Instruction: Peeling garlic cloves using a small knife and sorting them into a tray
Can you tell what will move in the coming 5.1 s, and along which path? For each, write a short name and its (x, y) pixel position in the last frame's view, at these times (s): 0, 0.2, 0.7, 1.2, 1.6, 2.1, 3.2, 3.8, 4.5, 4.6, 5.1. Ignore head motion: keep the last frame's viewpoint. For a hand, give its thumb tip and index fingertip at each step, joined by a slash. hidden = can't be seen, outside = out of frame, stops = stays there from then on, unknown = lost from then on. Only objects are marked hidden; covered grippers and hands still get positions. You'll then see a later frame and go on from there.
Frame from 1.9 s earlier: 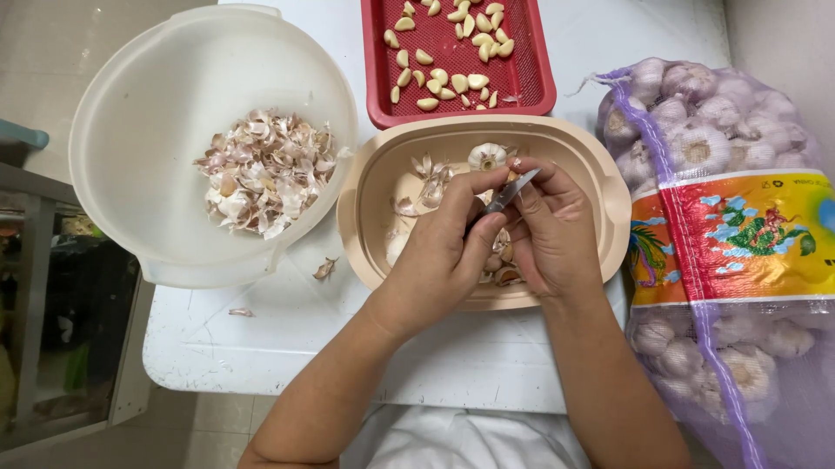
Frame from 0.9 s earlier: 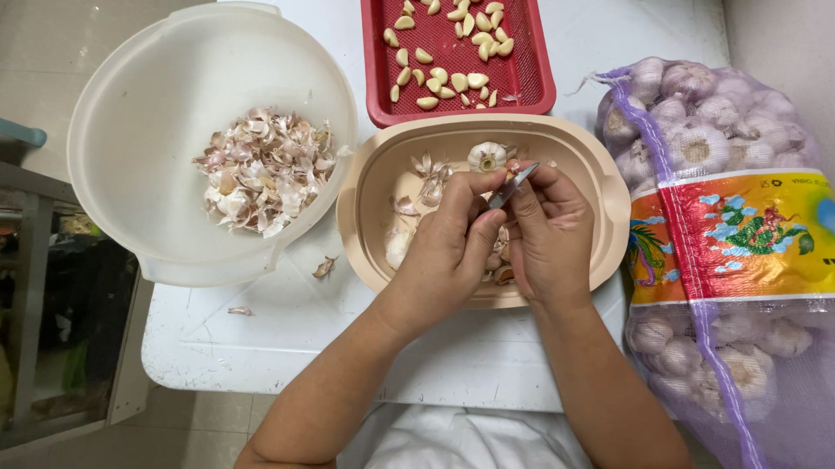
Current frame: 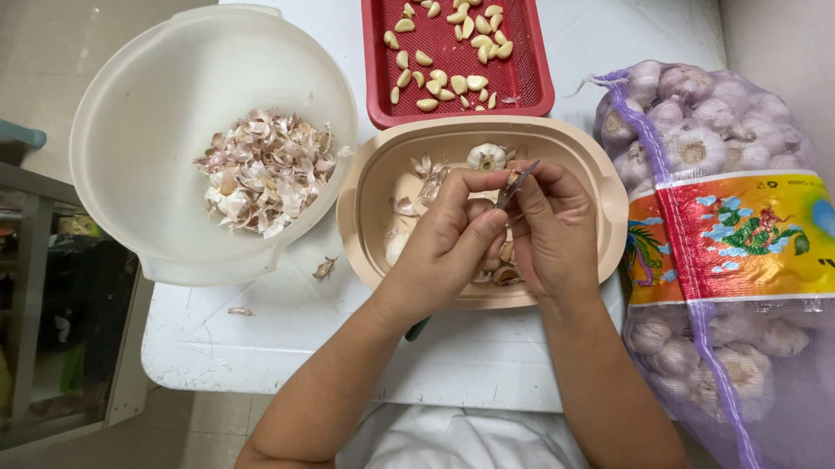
small knife with green handle: (475, 245) (474, 246) (466, 247) (470, 241) (471, 243) (469, 254) (461, 254) (460, 236) (471, 237) stops
left hand: (497, 213)/(511, 181) (496, 211)/(509, 180) (489, 205)/(503, 180) (491, 205)/(504, 174) (486, 202)/(500, 177) (491, 199)/(500, 175) (483, 197)/(498, 167) (480, 196)/(489, 167) (498, 210)/(511, 169) (497, 211)/(510, 171) (496, 209)/(510, 180)
right hand: (527, 175)/(522, 165) (526, 176)/(522, 166) (520, 177)/(520, 168) (516, 173)/(525, 167) (515, 173)/(518, 166) (510, 176)/(515, 147) (514, 179)/(515, 152) (526, 171)/(517, 149) (524, 174)/(521, 155) (526, 175)/(521, 158) (523, 176)/(518, 161)

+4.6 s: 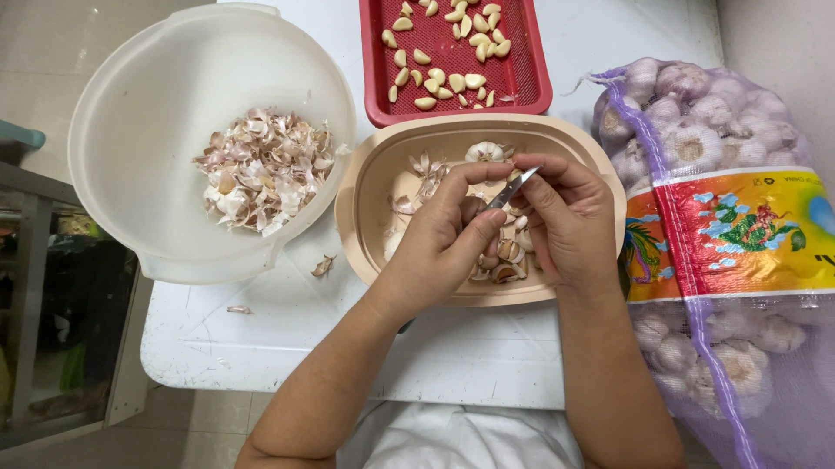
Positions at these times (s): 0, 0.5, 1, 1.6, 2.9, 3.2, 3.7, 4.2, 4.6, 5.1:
small knife with green handle: (471, 237) (471, 238) (468, 249) (448, 247) (456, 233) (446, 224) (471, 238) (471, 250) (472, 242) (470, 250)
left hand: (498, 211)/(510, 170) (496, 209)/(510, 179) (491, 207)/(506, 178) (467, 183)/(474, 154) (469, 186)/(480, 142) (458, 180)/(464, 133) (501, 203)/(522, 152) (495, 208)/(515, 171) (499, 200)/(515, 158) (494, 206)/(513, 166)
right hand: (526, 175)/(521, 158) (523, 175)/(519, 161) (528, 171)/(529, 162) (529, 177)/(532, 158) (523, 174)/(530, 165) (526, 174)/(534, 162) (525, 173)/(533, 154) (538, 176)/(535, 152) (532, 177)/(536, 144) (529, 181)/(529, 161)

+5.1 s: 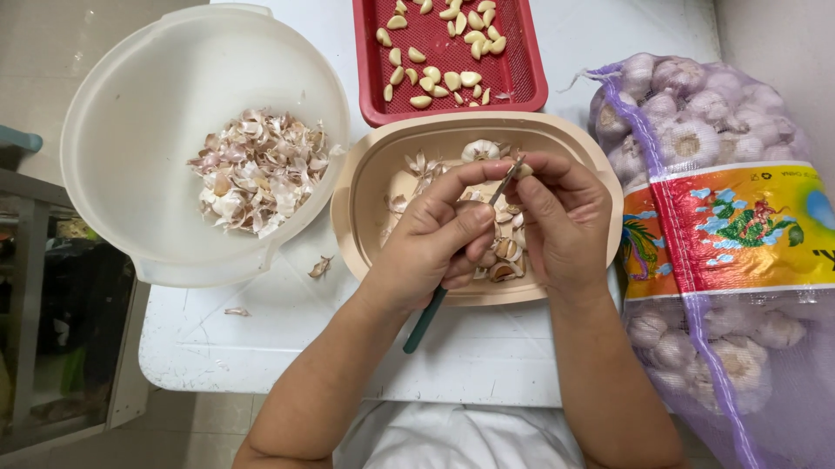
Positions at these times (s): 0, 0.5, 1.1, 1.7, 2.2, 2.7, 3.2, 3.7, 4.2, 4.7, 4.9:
small knife with green handle: (466, 251) (440, 231) (460, 230) (454, 228) (422, 216) (444, 229) (441, 239) (457, 233) (445, 245) (403, 223) (405, 219)
small garlic clove: (523, 169) (529, 159) (520, 166) (518, 169) (516, 168) (513, 174) (519, 176) (517, 167) (512, 167) (462, 88) (441, 54)
left hand: (488, 207)/(507, 166) (457, 192)/(478, 139) (494, 220)/(516, 169) (484, 217)/(515, 176) (452, 189)/(470, 131) (485, 206)/(510, 147) (478, 201)/(507, 152) (487, 217)/(510, 167) (478, 204)/(511, 158) (422, 170)/(432, 121) (419, 166)/(428, 123)
right hand: (524, 181)/(524, 161) (541, 167)/(532, 144) (534, 168)/(524, 146) (529, 170)/(518, 152) (529, 175)/(521, 149) (517, 181)/(514, 154) (534, 168)/(527, 155) (532, 166)/(527, 148) (526, 166)/(526, 142) (504, 48)/outside (481, 178)/(478, 169)

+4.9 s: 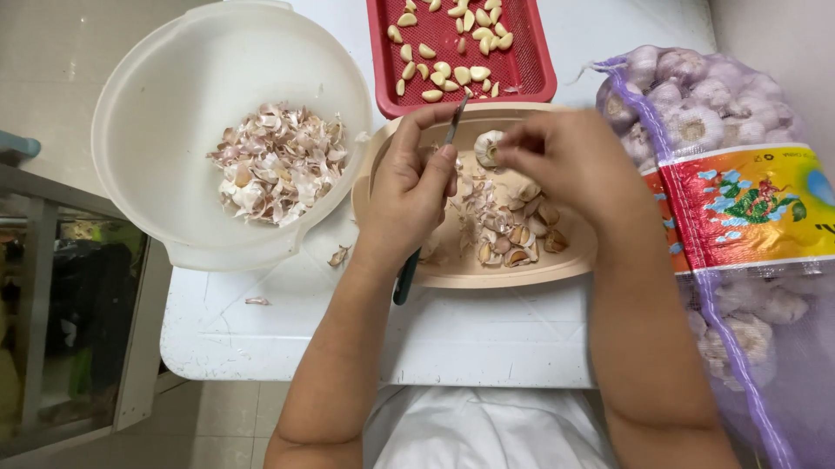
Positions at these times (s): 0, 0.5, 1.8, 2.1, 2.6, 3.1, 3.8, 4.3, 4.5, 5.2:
small knife with green handle: (432, 199) (456, 211) (484, 213) (489, 208) (478, 225) (473, 226) (484, 236) (480, 223) (458, 207) (480, 204)
plump garlic clove: (527, 190) (512, 152) (536, 148) (536, 150) (530, 150) (535, 139) (527, 157) (545, 140) (543, 139) (527, 153)
left hand: (446, 148)/(454, 106) (485, 169)/(494, 132) (511, 202)/(533, 160) (514, 197)/(532, 164) (489, 188)/(505, 160) (491, 183)/(504, 161) (499, 184)/(516, 161) (507, 190)/(521, 153) (478, 174)/(489, 148) (507, 189)/(522, 143)
right hand: (501, 161)/(498, 153) (512, 159)/(506, 131) (539, 158)/(528, 131) (535, 160)/(522, 133) (516, 162)/(510, 134) (527, 149)/(530, 137) (535, 157)/(520, 137) (563, 136)/(553, 118) (558, 139)/(552, 121) (521, 161)/(530, 138)

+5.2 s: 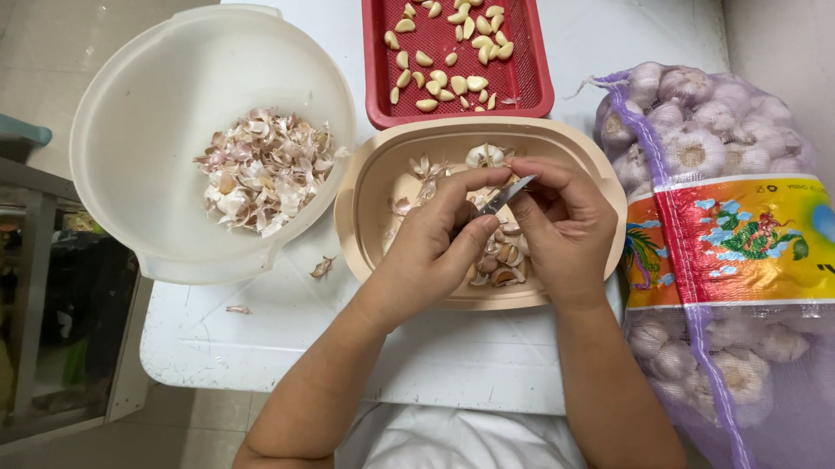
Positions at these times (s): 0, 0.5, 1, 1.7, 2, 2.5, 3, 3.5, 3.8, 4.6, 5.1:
small knife with green handle: (465, 232) (464, 256) (477, 277) (453, 226) (473, 240) (477, 239) (475, 241) (471, 250) (466, 250) (473, 255) (467, 257)
plump garlic clove: (518, 180) (523, 178) (535, 174) (542, 165) (536, 168) (525, 174) stops
left hand: (493, 218)/(511, 172) (487, 207)/(506, 178) (512, 241)/(535, 209) (480, 214)/(486, 174) (502, 230)/(516, 178) (499, 219)/(513, 165) (499, 220)/(512, 166) (494, 215)/(513, 169) (489, 210)/(508, 169) (494, 213)/(507, 167) (485, 208)/(504, 172)
right hand: (511, 187)/(522, 164) (517, 189)/(529, 165) (529, 194)/(543, 180) (552, 168)/(547, 148) (548, 173)/(553, 153) (541, 179)/(542, 173) (534, 185)/(534, 168) (527, 188)/(530, 176) (523, 188)/(525, 177) (529, 184)/(529, 168) (533, 175)/(529, 163)

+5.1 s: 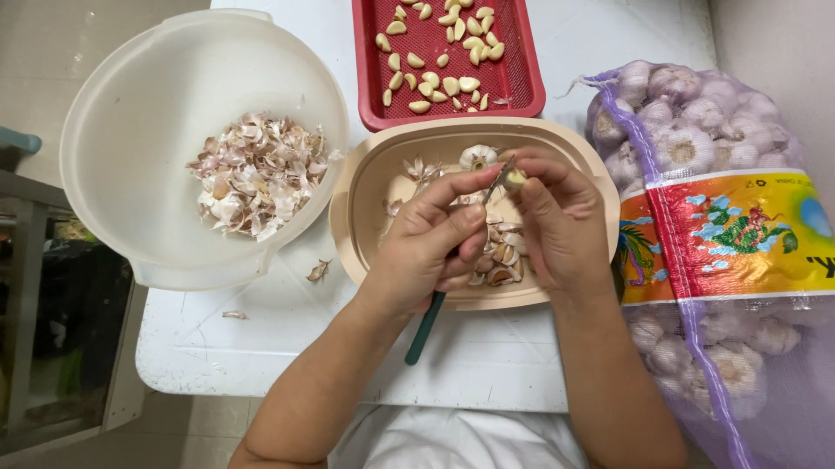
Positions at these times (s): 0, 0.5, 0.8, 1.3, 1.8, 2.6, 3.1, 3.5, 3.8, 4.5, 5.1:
small knife with green handle: (462, 258) (478, 241) (474, 258) (505, 290) (448, 229) (463, 238) (458, 256) (451, 254) (448, 245) (422, 222) (457, 239)
plump garlic clove: (514, 179) (518, 180) (519, 178) (511, 172) (535, 154) (529, 173) (526, 173) (521, 176) (515, 178) (524, 175) (518, 165)
left hand: (479, 209)/(497, 173) (500, 219)/(517, 177) (490, 212)/(508, 176) (519, 255)/(545, 220) (477, 206)/(500, 155) (490, 226)/(512, 182) (486, 216)/(508, 185) (477, 209)/(499, 177) (474, 205)/(493, 170) (438, 180)/(448, 136) (487, 223)/(502, 154)
right hand: (525, 175)/(522, 163) (521, 184)/(521, 164) (529, 176)/(525, 160) (520, 179)/(518, 156) (549, 165)/(545, 139) (535, 177)/(529, 151) (533, 176)/(528, 154) (530, 179)/(521, 155) (525, 185)/(519, 157) (539, 178)/(533, 147) (519, 182)/(539, 139)

